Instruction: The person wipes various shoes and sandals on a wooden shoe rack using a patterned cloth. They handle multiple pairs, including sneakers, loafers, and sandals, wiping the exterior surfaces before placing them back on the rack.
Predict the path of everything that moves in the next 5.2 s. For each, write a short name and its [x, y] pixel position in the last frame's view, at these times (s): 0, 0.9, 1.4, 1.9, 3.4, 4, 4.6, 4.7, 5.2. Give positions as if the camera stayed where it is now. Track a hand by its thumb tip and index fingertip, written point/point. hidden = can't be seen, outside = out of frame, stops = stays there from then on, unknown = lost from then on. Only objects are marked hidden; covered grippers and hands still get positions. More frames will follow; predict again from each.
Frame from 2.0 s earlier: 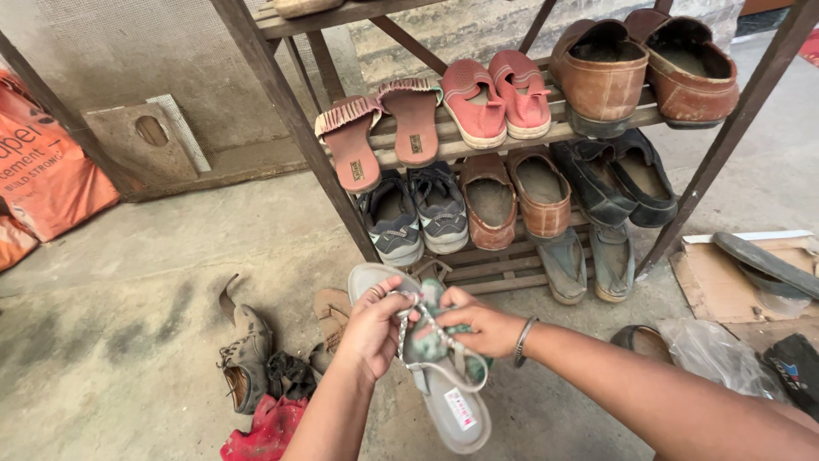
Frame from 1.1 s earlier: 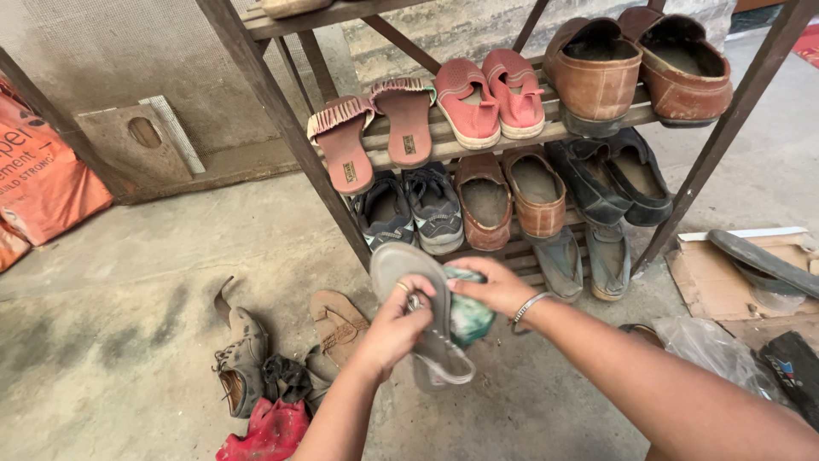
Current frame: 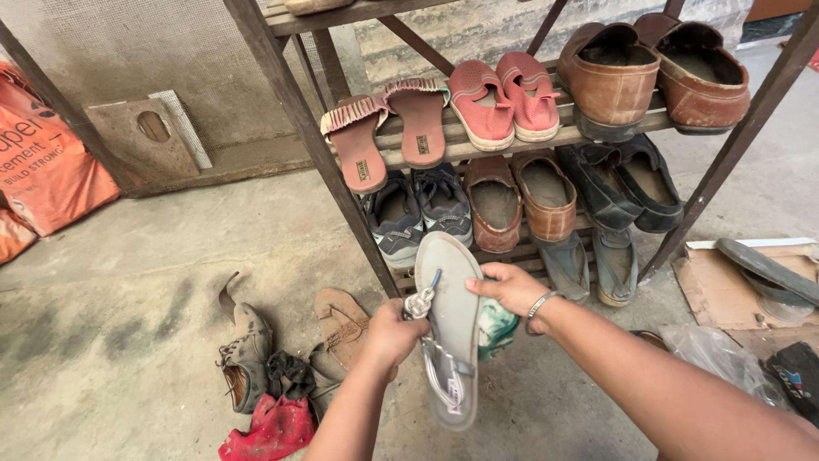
grey thong sandal with braided strap: [448, 328] [464, 353] [422, 307] [413, 304] [357, 279] [449, 329] [454, 339] [453, 342] [437, 322]
green patterned cloth: [495, 325] [450, 269] [465, 285] [443, 295] [453, 370] [430, 247] [442, 254] [443, 246] [508, 382]
left hand: [428, 325]/[422, 310] [430, 329]/[425, 322] [398, 302]/[395, 301] [396, 306]/[391, 304] [342, 300]/[340, 298] [425, 312]/[417, 307] [434, 325]/[422, 322] [435, 326]/[426, 322] [418, 319]/[416, 317]
right hand: [465, 281]/[461, 282] [459, 314]/[446, 295] [464, 316]/[458, 302] [469, 332]/[450, 329] [450, 356]/[439, 343] [475, 286]/[445, 267] [475, 294]/[448, 279] [484, 289]/[465, 270] [481, 345]/[471, 340]

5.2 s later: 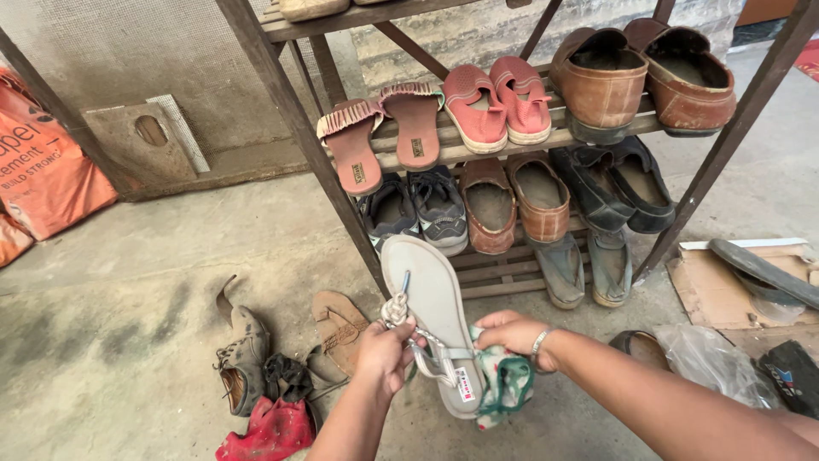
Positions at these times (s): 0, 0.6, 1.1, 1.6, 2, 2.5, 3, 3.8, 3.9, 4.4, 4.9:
grey thong sandal with braided strap: [433, 323] [448, 311] [457, 332] [467, 338] [482, 334] [488, 284] [485, 275] [482, 270] [482, 270] hidden hidden
dusty grey thong sandal with braided strap: hidden hidden [424, 281] [424, 281] [424, 281] [424, 281] [431, 277] [434, 289] [437, 286] [490, 282] [441, 260]
green patterned cloth: [504, 382] [504, 375] [496, 397] [506, 419] [513, 404] [502, 349] [488, 303] [501, 309] [498, 307] [518, 310] [511, 312]
left hand: [414, 320]/[412, 318] [446, 328]/[422, 303] [458, 381]/[448, 379] [469, 379]/[462, 381] [496, 373]/[492, 380] [443, 344]/[424, 336] [431, 300]/[412, 283] [428, 279]/[421, 276] [432, 276]/[425, 275] [474, 264]/[474, 263] [438, 287]/[420, 293]
right hand: [476, 345]/[467, 341] [479, 336]/[470, 327] [487, 335]/[479, 348] [485, 392]/[488, 398] [510, 368]/[512, 368] [507, 324]/[511, 319] [495, 282]/[502, 279] [511, 292]/[520, 285] [507, 290]/[514, 284] [512, 276]/[514, 269] [523, 291]/[520, 272]

